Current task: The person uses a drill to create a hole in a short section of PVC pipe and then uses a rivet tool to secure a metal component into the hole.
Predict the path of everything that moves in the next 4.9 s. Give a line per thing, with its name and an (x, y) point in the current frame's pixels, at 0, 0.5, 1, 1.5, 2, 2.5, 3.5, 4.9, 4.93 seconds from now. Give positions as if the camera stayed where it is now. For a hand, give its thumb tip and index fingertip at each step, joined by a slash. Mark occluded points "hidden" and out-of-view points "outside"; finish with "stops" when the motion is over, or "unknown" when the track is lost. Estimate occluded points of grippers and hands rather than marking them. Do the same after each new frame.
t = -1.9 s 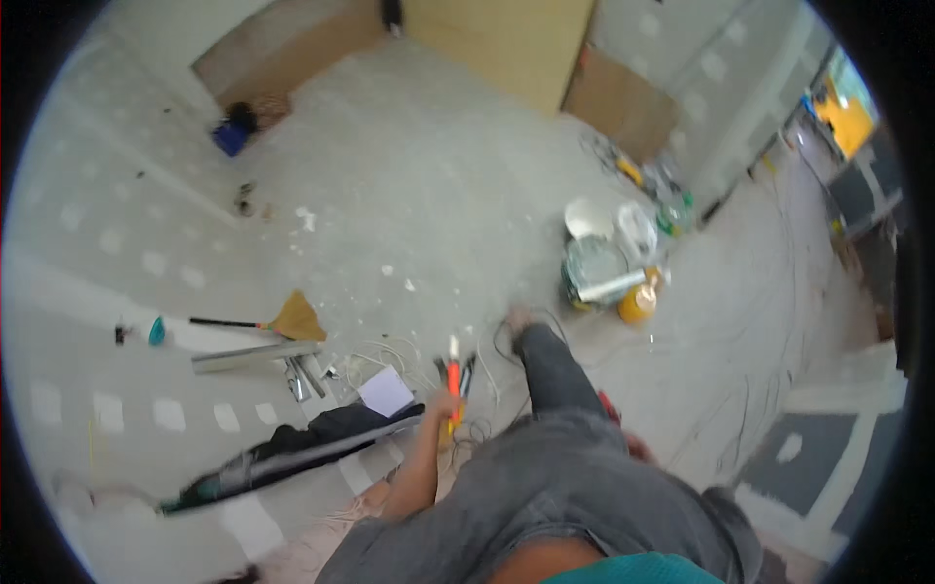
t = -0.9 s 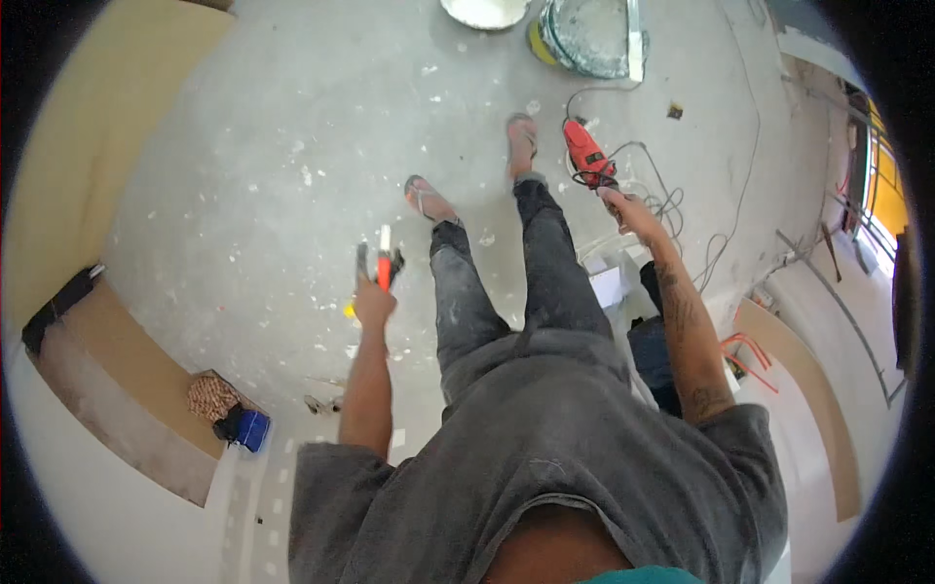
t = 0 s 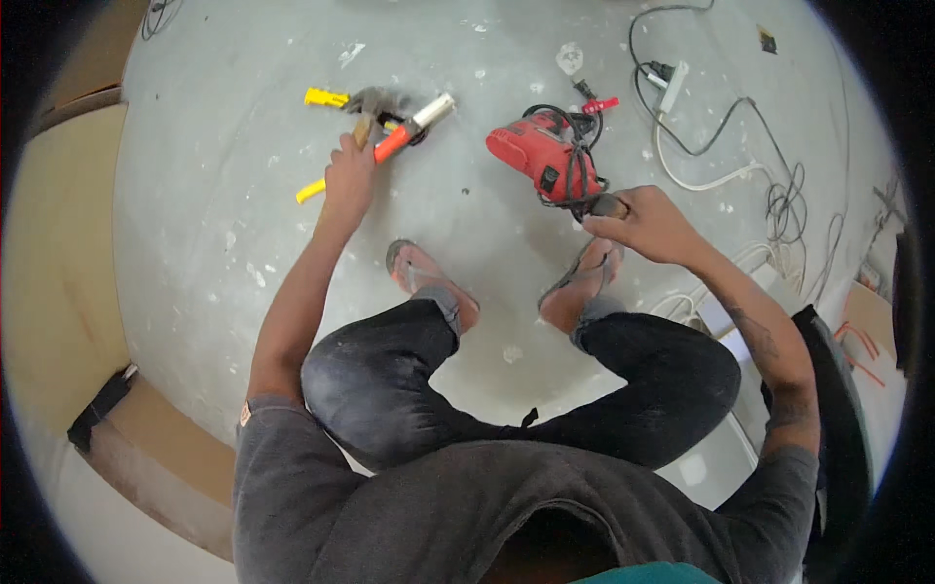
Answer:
red corded drill: (549, 161) (586, 76) (588, 72) (574, 106) (582, 139) (552, 121) (758, 211) hidden hidden
short orange and white PVC pipe: (402, 136) (442, 176) (454, 192) stops
wooden-handled claw hammer: (362, 128) (381, 218) stops
black rivet tool with yellow grips: (386, 121) (436, 199) stops
left hand: (366, 157)/(362, 151) (423, 200)/(407, 186) (531, 87)/outside (565, 53)/(550, 59) (631, 97)/(635, 90) (468, 14)/(461, 16) (147, 30)/(148, 28) unknown
right hand: (590, 224)/(621, 228) (648, 81)/(663, 135) (677, 96)/(666, 149) (636, 141)/(622, 173) (607, 169)/(626, 160) (548, 148)/(579, 117) (733, 212)/(754, 164) unknown

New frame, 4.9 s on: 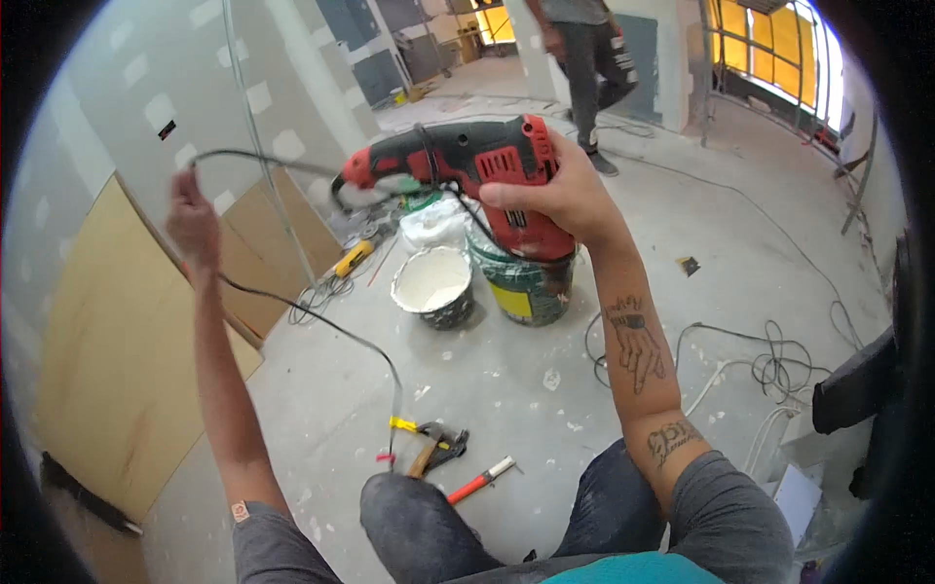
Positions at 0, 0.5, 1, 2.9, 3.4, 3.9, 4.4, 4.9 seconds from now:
red corded drill: (497, 175) (539, 120) (601, 124) (480, 359) (461, 386) (476, 373) (503, 361) (503, 361)
left hand: (195, 185)/(203, 187) (240, 265)/(240, 279) (223, 320)/(210, 314) (191, 359)/(187, 356) (443, 535)/(433, 525) (432, 523)/(433, 520) (559, 316)/(553, 315) (592, 375)/(590, 381)
right hand: (488, 184)/(496, 143) (549, 107)/(537, 100) (631, 96)/(588, 78) (447, 301)/(448, 297) (476, 352)/(479, 360) (504, 357)/(520, 355) (618, 374)/(635, 376) (629, 366)/(621, 374)

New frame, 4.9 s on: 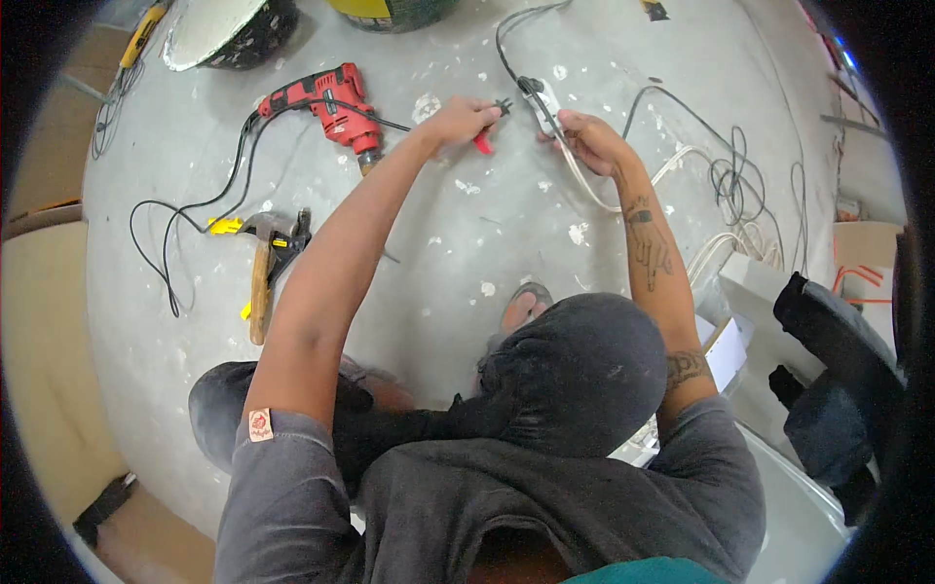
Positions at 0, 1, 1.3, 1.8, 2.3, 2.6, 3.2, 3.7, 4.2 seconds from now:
red corded drill: (333, 102) (333, 102) (333, 102) (333, 102) (333, 102) (333, 102) (337, 104) (311, 99) (293, 95)
left hand: (502, 116)/(497, 122) (523, 125)/(516, 127) (519, 129)/(514, 129) (526, 138)/(528, 131) (525, 130)/(523, 129) (528, 131)/(525, 127) (294, 112)/(296, 93) (292, 58)/(290, 53) (300, 207)/(302, 170)
right hand: (561, 111)/(545, 119) (568, 106)/(554, 114) (558, 111)/(544, 113) (572, 110)/(553, 113) (554, 118)/(541, 120) (556, 122)/(541, 125) (572, 100)/(577, 89) (381, 45)/(386, 67) (319, 112)/(305, 113)

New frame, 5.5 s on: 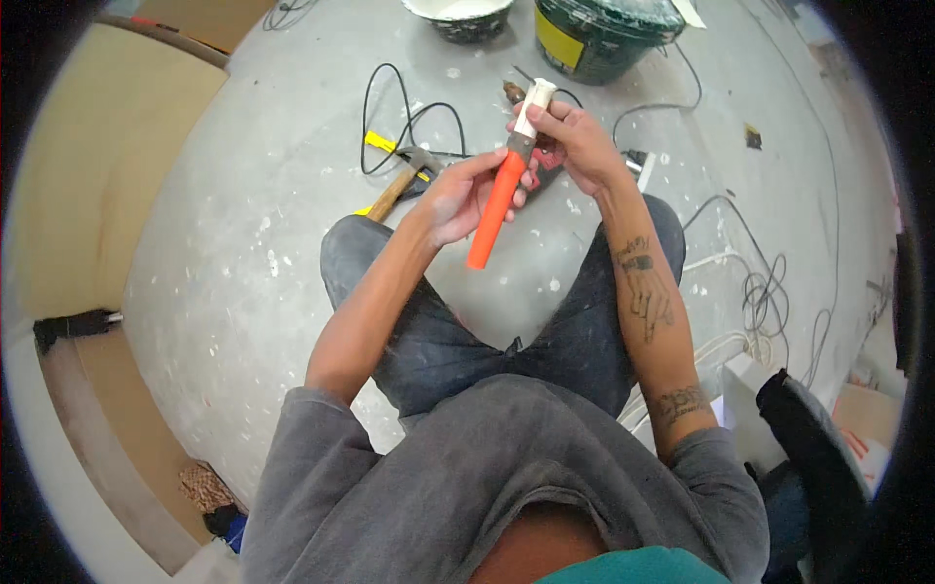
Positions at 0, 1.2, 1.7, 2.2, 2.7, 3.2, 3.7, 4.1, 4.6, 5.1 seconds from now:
red corded drill: (544, 155) (544, 155) (544, 155) (544, 155) (544, 155) (537, 141) (527, 120) (591, 44) (525, 121) (506, 137)
short orange and white PVC pipe: (511, 168) (533, 176) (524, 159) (520, 177) (526, 188) (388, 140) (392, 159) (482, 189) (486, 207) (486, 207)
left hand: (499, 145)/(530, 164) (537, 198)/(518, 200) (509, 164)/(513, 193) (514, 189)/(500, 194) (521, 200)/(501, 202) (379, 163)/(372, 167) (383, 181)/(380, 165) (469, 206)/(472, 194) (441, 180)/(411, 175) (392, 196)/(401, 184)
right hand: (530, 105)/(513, 110) (586, 81)/(568, 101) (603, 70)/(560, 79) (539, 112)/(568, 147) (550, 137)/(570, 146) (543, 149)/(540, 158) (566, 119)/(563, 116) (644, 68)/(660, 48) (603, 136)/(612, 100) unknown

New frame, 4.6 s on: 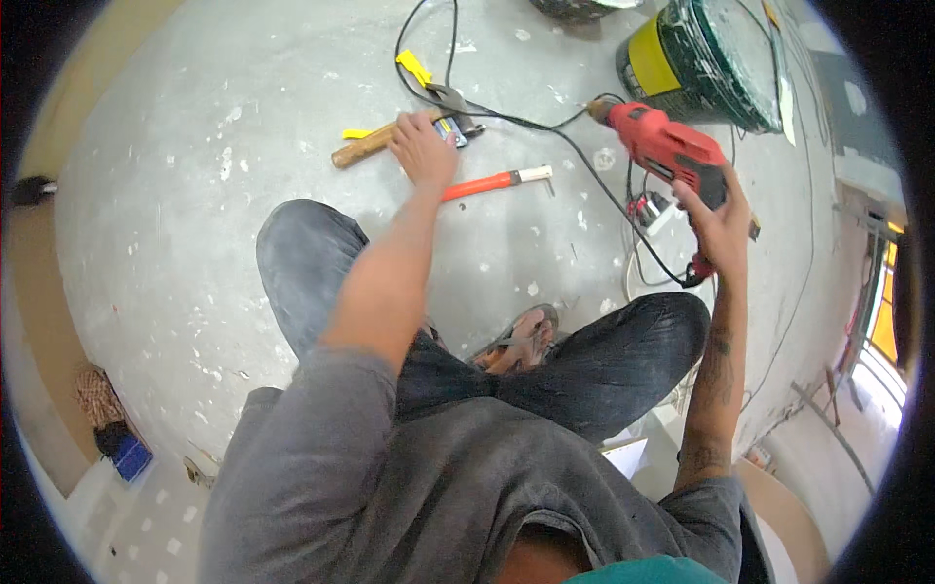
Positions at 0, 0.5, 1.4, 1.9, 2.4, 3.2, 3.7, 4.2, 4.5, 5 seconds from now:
red corded drill: (675, 153) (655, 161) (615, 176) (580, 180) (563, 177) (541, 157) (564, 150) (559, 169) stops
short orange and white PVC pipe: (495, 182) (495, 182) (505, 183) (504, 168) (502, 170) (505, 170) (509, 172) stops
wooden-handled claw hammer: (392, 134) (391, 117) (304, 150) stops
left hand: (457, 135)/(426, 117) (392, 131)/(407, 122) (481, 197)/(469, 178) (499, 176)/(497, 167) (502, 176)/(498, 167) (504, 177)/(500, 169) (512, 180)/(505, 174) stops

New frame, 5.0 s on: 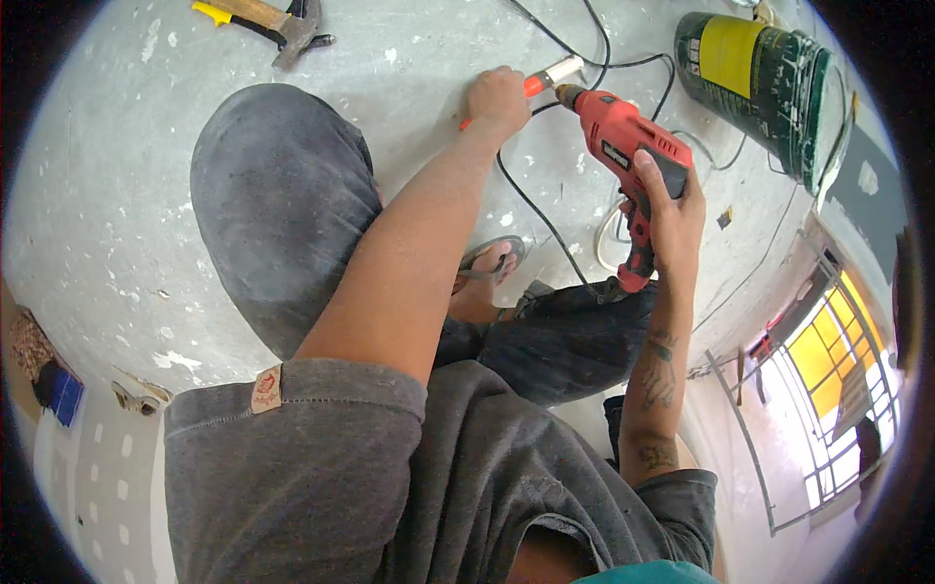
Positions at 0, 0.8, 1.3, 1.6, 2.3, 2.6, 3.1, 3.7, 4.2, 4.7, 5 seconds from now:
red corded drill: (634, 146) (635, 147) (631, 147) (620, 151) (621, 147) (621, 149) (611, 146) (612, 145) (611, 145) (614, 144) (628, 155)
right hand: (644, 153)/(648, 157) (647, 155)/(650, 158) (634, 154)/(646, 157) (611, 161)/(635, 160) (614, 164)/(639, 162) (613, 166)/(637, 160) (600, 170)/(633, 150) (601, 170)/(635, 151) (600, 170)/(639, 151) (603, 171)/(640, 152) (622, 184)/(658, 167)

